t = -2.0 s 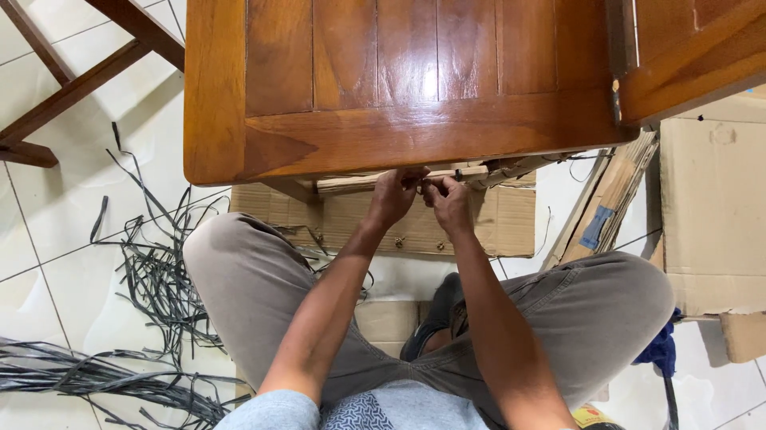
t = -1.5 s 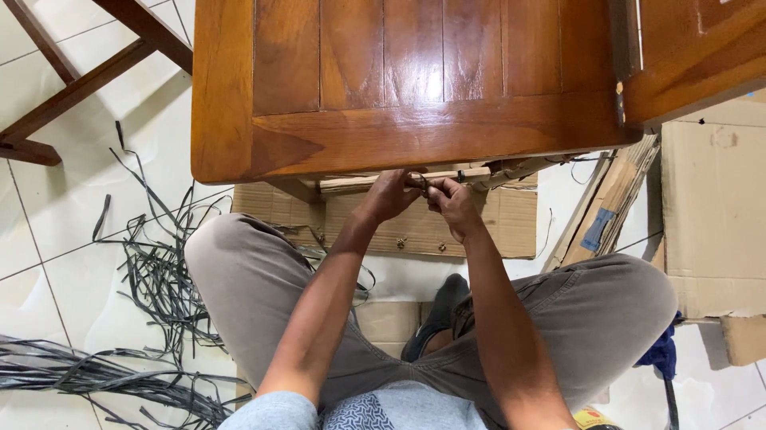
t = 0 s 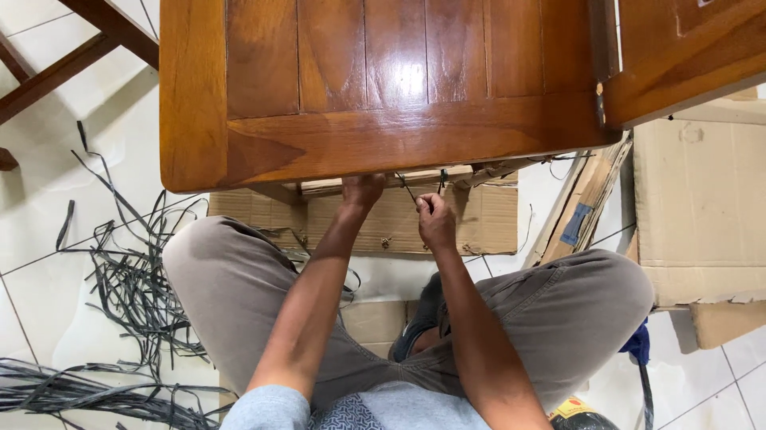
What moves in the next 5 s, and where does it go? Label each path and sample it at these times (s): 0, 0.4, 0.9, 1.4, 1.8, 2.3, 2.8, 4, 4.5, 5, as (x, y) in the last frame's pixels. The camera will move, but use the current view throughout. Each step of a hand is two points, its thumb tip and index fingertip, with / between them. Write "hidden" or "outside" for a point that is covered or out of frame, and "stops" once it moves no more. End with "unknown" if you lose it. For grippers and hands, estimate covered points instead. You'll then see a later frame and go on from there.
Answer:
left hand: (378, 170)/(377, 171) (377, 175)/(382, 168) (384, 176)/(382, 170) (385, 191)/(391, 176) (382, 177)/(393, 167) (403, 188)/(399, 184) (403, 190)/(398, 187) (403, 189)/(395, 190) (402, 189)/(399, 190) (401, 192)/(402, 189)
right hand: (419, 201)/(416, 201) (410, 203)/(408, 199) (411, 209)/(406, 195) (404, 196)/(400, 188) (402, 188)/(400, 190) (405, 188)/(404, 192) (409, 188)/(414, 189) (406, 194)/(406, 191) stops

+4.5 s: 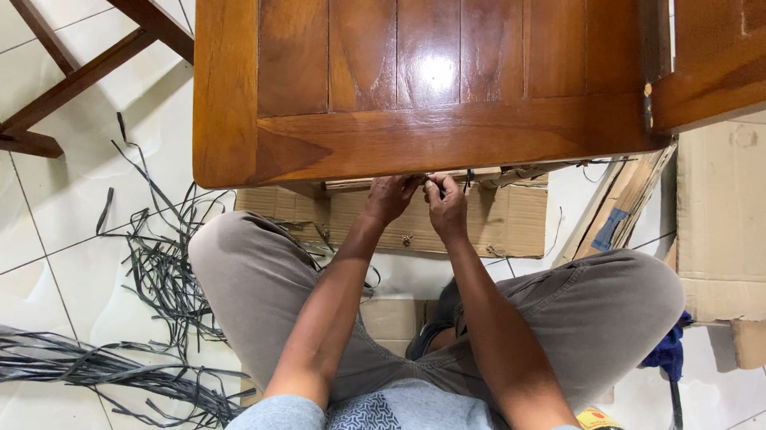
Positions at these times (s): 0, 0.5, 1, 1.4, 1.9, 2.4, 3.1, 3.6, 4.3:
short black plastic tie: (427, 178) (426, 178) (425, 178) (422, 184) (421, 189) (407, 175) stops
short black plastic tie: hidden hidden hidden hidden hidden hidden (314, 226) (342, 242) (349, 229)
left hand: (420, 181)/(417, 182) (419, 184)/(421, 180) (419, 180)/(421, 180) (416, 177)/(409, 186) (415, 178)/(410, 184) (397, 186)/(402, 177) (299, 218)/(300, 212) (326, 235)/(321, 216) (332, 215)/(332, 213)
right hand: (428, 183)/(424, 182) (426, 182)/(422, 182) (424, 178)/(422, 180) (426, 188)/(424, 189) (417, 207)/(416, 209) (401, 245)/(403, 240) (351, 237)/(351, 230) (355, 258)/(354, 251) (353, 233)/(356, 234)

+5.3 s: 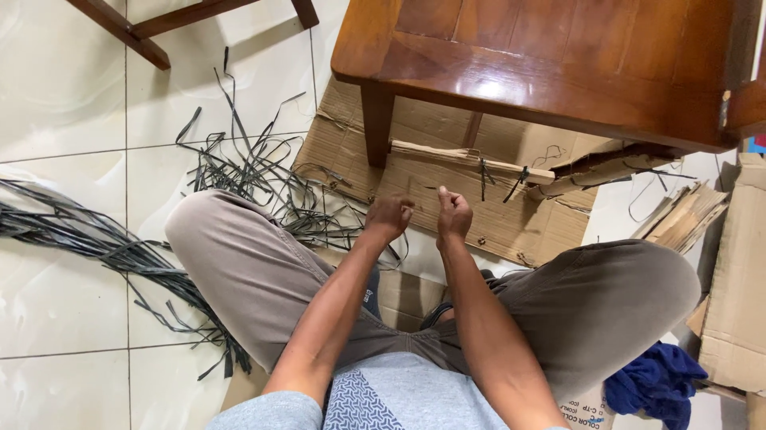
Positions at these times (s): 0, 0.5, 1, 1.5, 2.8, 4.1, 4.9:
short black plastic tie: (431, 191) (447, 209) (433, 205) (417, 202) (428, 159) (421, 175) (424, 178)
left hand: (409, 210)/(414, 206) (412, 170)/(425, 146) (417, 166)/(422, 152) (423, 155)/(416, 161) (425, 165)/(427, 163) (426, 156)/(423, 158) (431, 154)/(426, 162)
right hand: (441, 188)/(442, 193) (451, 197)/(451, 203) (439, 192)/(438, 190) (422, 184)/(421, 177) (435, 148)/(431, 156) (422, 181)/(431, 172) (427, 187)/(417, 188)

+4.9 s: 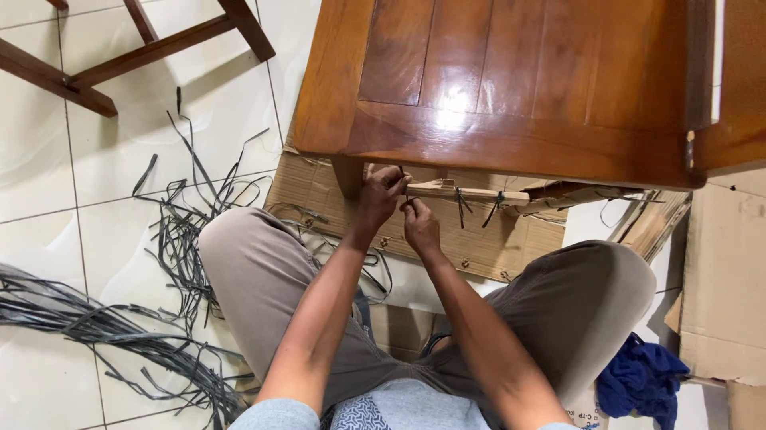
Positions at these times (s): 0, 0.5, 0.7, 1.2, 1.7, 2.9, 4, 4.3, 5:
left hand: (410, 178)/(406, 185) (414, 192)/(417, 185) (415, 193)/(418, 186) (412, 198)/(420, 196) (414, 199)/(416, 194) (420, 201)/(417, 194) (400, 174)/(401, 169) (401, 174)/(402, 171) (399, 173)/(399, 163)
right hand: (409, 208)/(400, 210) (407, 211)/(408, 213) (412, 207)/(415, 209) (412, 203)/(412, 201) (421, 196)/(425, 198) (422, 197)/(416, 201) (412, 213)/(412, 217) (412, 215)/(412, 214) (410, 206)/(410, 210)

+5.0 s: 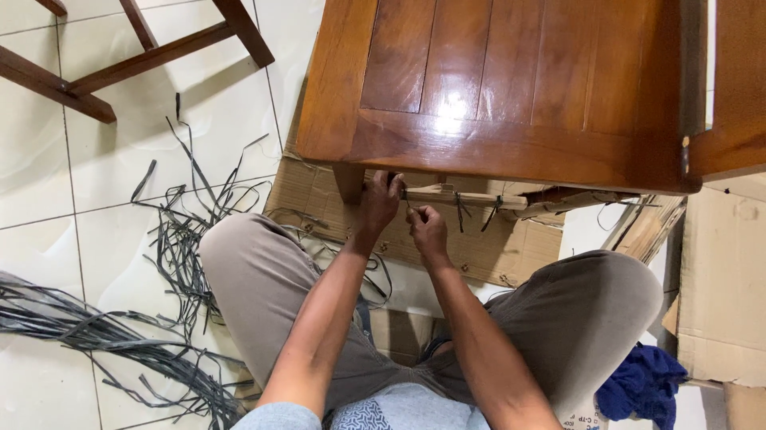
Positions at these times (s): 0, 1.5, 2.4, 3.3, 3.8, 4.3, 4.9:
left hand: (398, 178)/(399, 168) (402, 194)/(407, 192) (401, 195)/(404, 192) (402, 193)/(402, 188) (403, 196)/(405, 192) (401, 195)/(402, 193) (397, 192)/(399, 187)
right hand: (409, 210)/(409, 214) (410, 193)/(408, 199) (410, 192)/(412, 191) (408, 196)/(408, 193) (409, 197)/(407, 193) (407, 197)/(406, 194) (409, 205)/(410, 204)

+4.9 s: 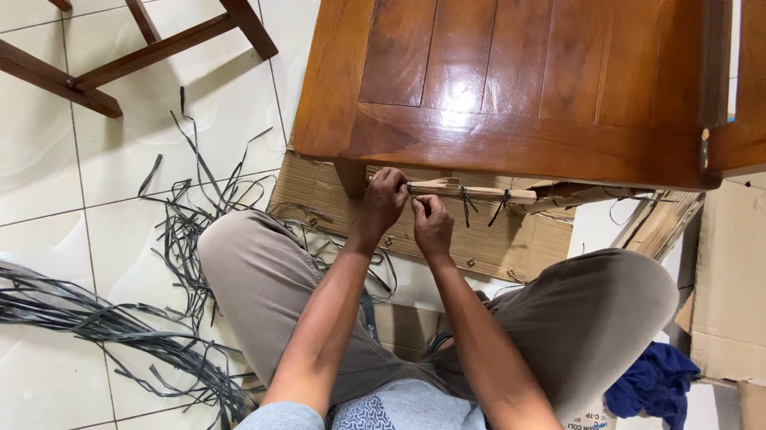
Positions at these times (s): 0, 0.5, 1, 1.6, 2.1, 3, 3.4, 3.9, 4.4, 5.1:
glossy wooden chair: (513, 72) (513, 72) (513, 72) (513, 72) (525, 52) (588, 39) (592, 45) (562, 54) (521, 69) (521, 69)
short black plastic tie: (410, 190) (411, 197) (413, 197) (513, 186) stops
large flat cardboard sheet: (452, 210) (452, 210) (452, 210) (452, 210) (452, 210) (452, 210) (452, 210) (452, 210) (461, 179) (466, 181)
left hand: (402, 188)/(405, 183) (403, 190)/(406, 185) (405, 188)/(407, 180) (355, 178)/(346, 176) (358, 132)/(358, 124) (464, 157)/(454, 118) (477, 181)/(473, 144) (448, 200)/(445, 178) (462, 260)/(459, 246) (463, 256)/(461, 244)
right hand: (414, 201)/(415, 201) (415, 212)/(415, 213) (437, 220)/(436, 220) (591, 213)/(640, 191) (605, 175)/(653, 153) (713, 75)/(757, 61) (654, 114)/(656, 102) (565, 162)/(560, 162) (563, 236)/(567, 232) (620, 260)/(629, 250)

